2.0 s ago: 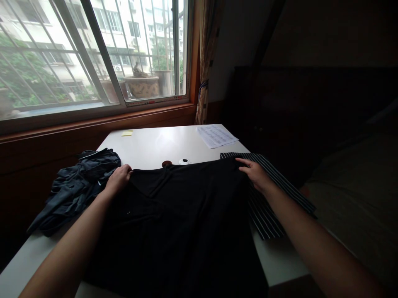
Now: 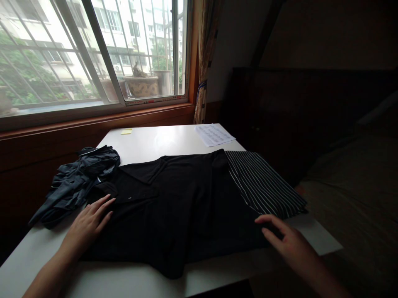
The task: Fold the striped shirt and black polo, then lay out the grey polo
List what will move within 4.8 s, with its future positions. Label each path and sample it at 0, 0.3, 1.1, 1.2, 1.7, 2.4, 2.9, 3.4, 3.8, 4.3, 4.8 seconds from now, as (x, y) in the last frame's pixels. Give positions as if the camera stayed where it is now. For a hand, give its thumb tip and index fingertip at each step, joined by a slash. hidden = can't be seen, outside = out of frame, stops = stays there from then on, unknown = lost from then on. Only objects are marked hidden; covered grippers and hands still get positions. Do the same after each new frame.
left hand: (111, 214)/(115, 199) (110, 216)/(113, 200) (105, 220)/(110, 202) (105, 220)/(109, 203) (105, 221)/(108, 203) (105, 220)/(107, 203) (127, 177)/(129, 172) (135, 163)/(134, 164) (133, 162)/(132, 164) (167, 166)/(169, 159) (172, 164)/(171, 157)
right hand: (264, 229)/(257, 223) (293, 226)/(286, 225) (266, 197)/(268, 200) (252, 185)/(252, 188) (232, 172)/(233, 165) (231, 162)/(232, 159) (221, 152)/(223, 152) (228, 148)/(228, 148) (227, 149)/(227, 149) (200, 155)/(196, 150) (204, 161)/(205, 154)

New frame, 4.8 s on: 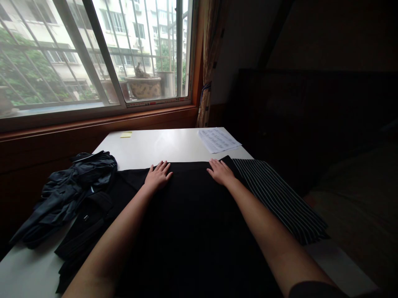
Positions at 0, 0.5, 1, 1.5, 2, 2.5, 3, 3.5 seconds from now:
left hand: (172, 173)/(171, 164) (172, 173)/(171, 165) (191, 211)/(196, 196) (197, 268)/(209, 244) (166, 240)/(174, 227) (148, 235)/(154, 221) (147, 247)/(155, 228) outside/(118, 278)
right hand: (207, 169)/(209, 162) (229, 164)/(232, 158) (228, 208)/(222, 193) (282, 248)/(280, 248) (283, 250)/(279, 250) (278, 247)/(283, 253) (288, 255)/(295, 259) (309, 278)/(299, 268)

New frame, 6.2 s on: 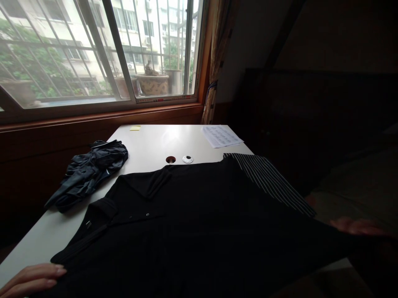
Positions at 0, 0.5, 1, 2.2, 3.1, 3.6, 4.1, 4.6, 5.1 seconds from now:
black polo shirt: hidden (183, 228) (177, 195) (176, 197) (169, 208) stops

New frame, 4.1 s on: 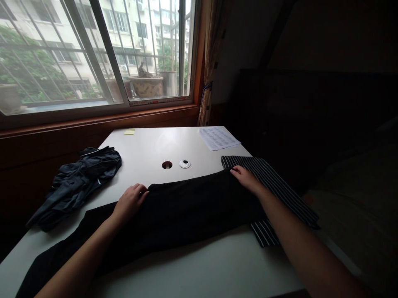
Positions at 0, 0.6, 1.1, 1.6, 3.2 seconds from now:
black polo shirt: (164, 219) (165, 219) (164, 219) (164, 218) (147, 216)
left hand: (148, 192)/(146, 193) (149, 194)/(145, 195) (139, 205)/(141, 189) (157, 188)/(158, 181) unknown
right hand: (231, 170)/(231, 172) (227, 180)/(228, 178) (232, 179)/(233, 179) (233, 175)/(231, 171) (208, 166)/(206, 162)

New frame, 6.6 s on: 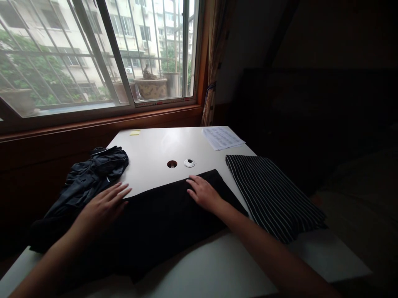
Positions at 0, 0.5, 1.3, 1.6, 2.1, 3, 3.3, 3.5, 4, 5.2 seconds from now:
black polo shirt: (148, 228) (148, 228) (150, 228) (149, 227) (149, 227) (175, 222) (163, 226) (157, 231) (158, 230) (184, 203)
left hand: (124, 205)/(129, 191) (121, 210)/(122, 193) (85, 231)/(87, 209) (86, 230)/(88, 209) (78, 242)/(86, 220) (97, 233)/(102, 212) (96, 230)/(101, 211) (97, 231)/(102, 212) (98, 230)/(103, 211) (168, 181)/(169, 179)
right hand: (190, 189)/(188, 180) (206, 180)/(207, 169) (213, 179)/(213, 170) (221, 183)/(220, 176) (226, 194)/(229, 193) (255, 159)/(251, 148) (191, 168)/(186, 148) (135, 241)/(121, 207) (197, 203)/(197, 188) (204, 216)/(198, 197)

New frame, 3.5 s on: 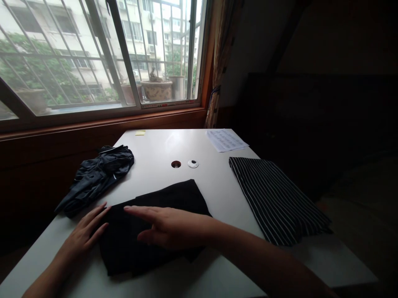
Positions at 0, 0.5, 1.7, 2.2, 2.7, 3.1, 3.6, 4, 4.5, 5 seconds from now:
black polo shirt: (162, 228) (162, 227) (188, 202) (189, 202) (189, 200) (188, 201) (179, 214) stops
left hand: (103, 226)/(108, 208) (104, 225)/(110, 207) (173, 180)/(173, 179) (175, 181)/(172, 184) (171, 175)/(169, 178) (153, 177)/(149, 177) (142, 195)/(142, 192) (140, 195)/(142, 191) (167, 201)/(171, 187) (163, 206)/(162, 188)
right hand: (144, 232)/(131, 201) (201, 203)/(200, 188) (207, 216)/(201, 197) (205, 225)/(198, 223) (211, 215)/(207, 211) (191, 230)/(187, 222) (164, 264)/(169, 264) (160, 267)/(166, 266) (193, 199)/(191, 185) (204, 205)/(204, 188)

